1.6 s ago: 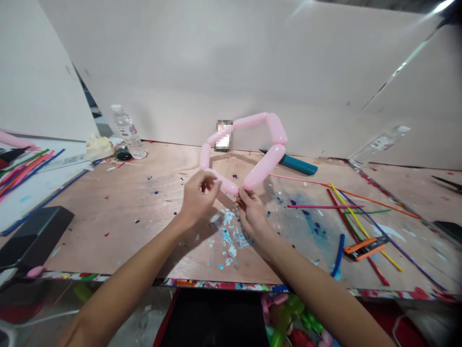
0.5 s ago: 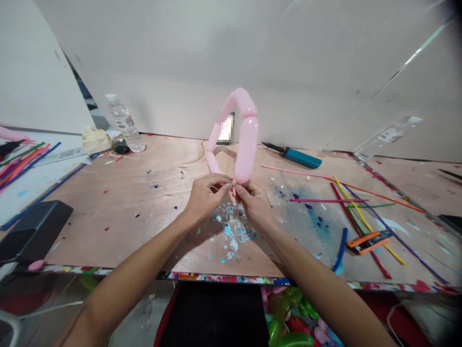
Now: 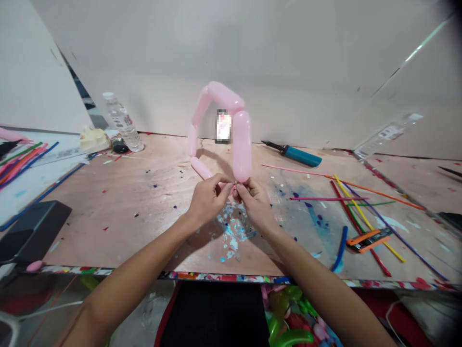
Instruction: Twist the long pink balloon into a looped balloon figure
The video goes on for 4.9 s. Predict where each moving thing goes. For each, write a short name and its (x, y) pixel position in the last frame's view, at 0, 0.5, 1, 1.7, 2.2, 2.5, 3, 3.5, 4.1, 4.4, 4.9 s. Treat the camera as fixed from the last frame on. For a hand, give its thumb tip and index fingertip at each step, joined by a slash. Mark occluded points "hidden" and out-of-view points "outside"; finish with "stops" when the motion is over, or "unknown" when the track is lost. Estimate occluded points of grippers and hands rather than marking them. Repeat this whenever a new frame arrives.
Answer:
long pink twisted balloon: (242, 143) (255, 153) (258, 153) (275, 157) (283, 162) (282, 158) (293, 163) (277, 162) (281, 156) (279, 160) (289, 164)
left hand: (231, 185)/(232, 186) (226, 182)/(226, 184) (232, 182)/(232, 186) (233, 185)/(232, 188) (233, 183)/(231, 187) (234, 183)/(232, 187) (229, 184)/(228, 188) (236, 190)/(234, 195) (237, 187)/(232, 192) (237, 192)/(241, 193) (236, 184)/(235, 193)
right hand: (236, 183)/(235, 188) (232, 194)/(226, 191) (236, 192)/(233, 192) (235, 189)/(236, 191) (234, 190)/(233, 192) (236, 188)/(237, 192) (239, 184)/(239, 194) (233, 190)/(238, 198) (237, 188)/(241, 195) (235, 190)/(241, 197) (241, 187)/(238, 194)

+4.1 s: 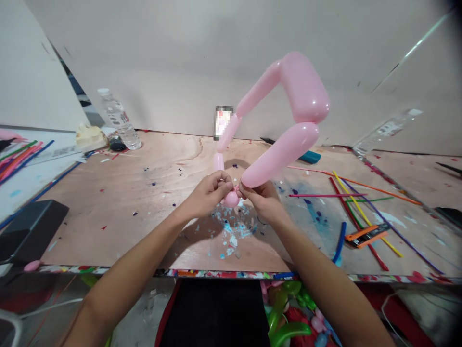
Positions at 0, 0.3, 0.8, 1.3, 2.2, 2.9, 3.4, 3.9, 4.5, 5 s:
long pink twisted balloon: (282, 152) (279, 156) (289, 160) (295, 153) (277, 146) (251, 147) (228, 147) (234, 151) (232, 160) (234, 169)
left hand: (236, 184)/(231, 189) (236, 189)/(240, 190) (235, 181)/(235, 190) (240, 189)/(235, 198) (241, 194)/(234, 200) (240, 182)/(239, 187) (237, 186)/(241, 187) (236, 187)/(242, 182) (236, 192)/(239, 190) (236, 192)/(236, 190)

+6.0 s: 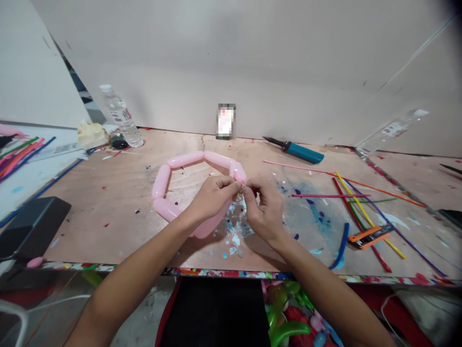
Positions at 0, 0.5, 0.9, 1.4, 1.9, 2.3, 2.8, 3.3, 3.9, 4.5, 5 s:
long pink twisted balloon: (235, 169) (224, 150) (223, 150) (220, 136) (241, 148) (241, 150) (239, 151) (234, 148) (235, 158) (230, 140) (245, 139)
left hand: (242, 183)/(236, 199) (239, 176)/(240, 182) (237, 177)/(240, 181) (242, 178)/(247, 180) unknown
right hand: (246, 188)/(243, 191) (244, 190)/(239, 190) (243, 190)/(239, 189) (241, 185)/(240, 188) (248, 181)/(246, 181) (250, 180)/(249, 180) (247, 180)/(245, 181) (244, 184)/(239, 183) (243, 181)/(238, 181) (241, 181)/(240, 187) (238, 181)/(235, 184)

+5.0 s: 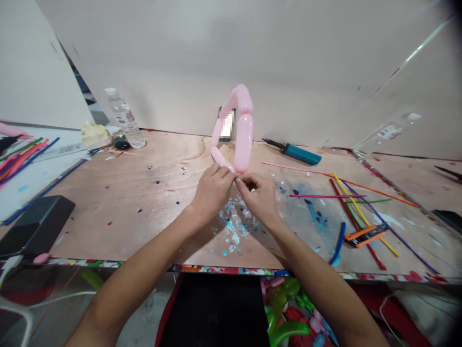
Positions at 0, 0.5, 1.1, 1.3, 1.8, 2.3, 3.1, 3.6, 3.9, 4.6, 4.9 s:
long pink twisted balloon: (244, 141) (254, 145) (247, 138) (236, 139) (232, 140) (223, 144) (238, 143) (257, 138) (254, 132) (250, 136) (264, 140)
left hand: (234, 180)/(236, 178) (237, 181)/(238, 181) (237, 181)/(241, 180) (238, 180)/(243, 180) (240, 178)/(246, 177) (234, 185)/(238, 185) (237, 187)/(234, 187) (238, 186)/(243, 185) (242, 185)/(246, 185) (246, 192)/(248, 189) (240, 191)/(250, 187)
right hand: (237, 180)/(235, 183) (238, 177)/(238, 185) (241, 181)/(240, 184) (242, 181)/(240, 185) (245, 176)/(246, 177) (238, 186)/(237, 188) (235, 188)/(234, 189) (242, 186)/(246, 189) (242, 188)/(243, 190) (245, 191)/(244, 193) (247, 191)/(245, 192)

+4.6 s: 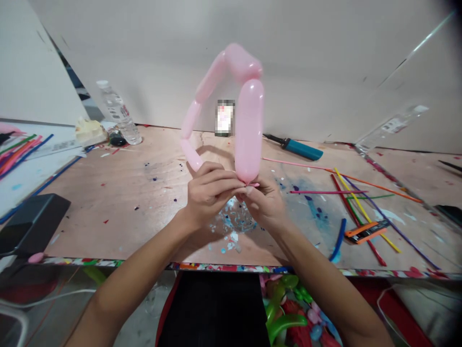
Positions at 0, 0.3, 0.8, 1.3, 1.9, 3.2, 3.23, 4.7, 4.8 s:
long pink twisted balloon: (249, 129) (264, 134) (259, 141) (246, 137) (233, 136) (225, 143) (225, 143) (231, 147) (245, 144)
left hand: (244, 189)/(247, 186) (238, 188)/(249, 184) (235, 187)/(243, 182) (235, 185)/(239, 188) (238, 185)/(241, 190) (231, 186)/(235, 191) (231, 186)/(235, 191) (240, 193)/(246, 195) (241, 192)/(246, 196)

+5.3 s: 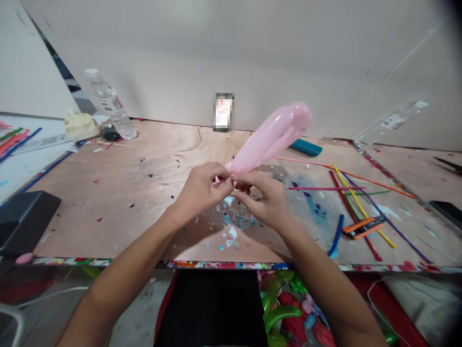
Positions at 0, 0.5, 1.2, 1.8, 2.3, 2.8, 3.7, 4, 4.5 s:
long pink twisted balloon: (264, 138) (238, 138) (250, 128) (246, 129) (252, 127) (254, 126) (256, 127) (251, 124) (235, 119)
left hand: (231, 182)/(234, 186) (236, 188)/(240, 192) (236, 182)/(239, 184) (236, 182)/(239, 185) (237, 179)/(239, 180) (236, 178)/(240, 178) (244, 177)/(245, 181) (242, 176)/(248, 174) (243, 175)/(250, 169)
right hand: (232, 195)/(232, 183) (240, 186)/(237, 185) (241, 181)/(237, 181) (241, 180)/(239, 182) (241, 175)/(239, 181) (243, 176)/(241, 179) (246, 175)/(247, 181) (245, 173)/(251, 175) (248, 180)/(242, 176)

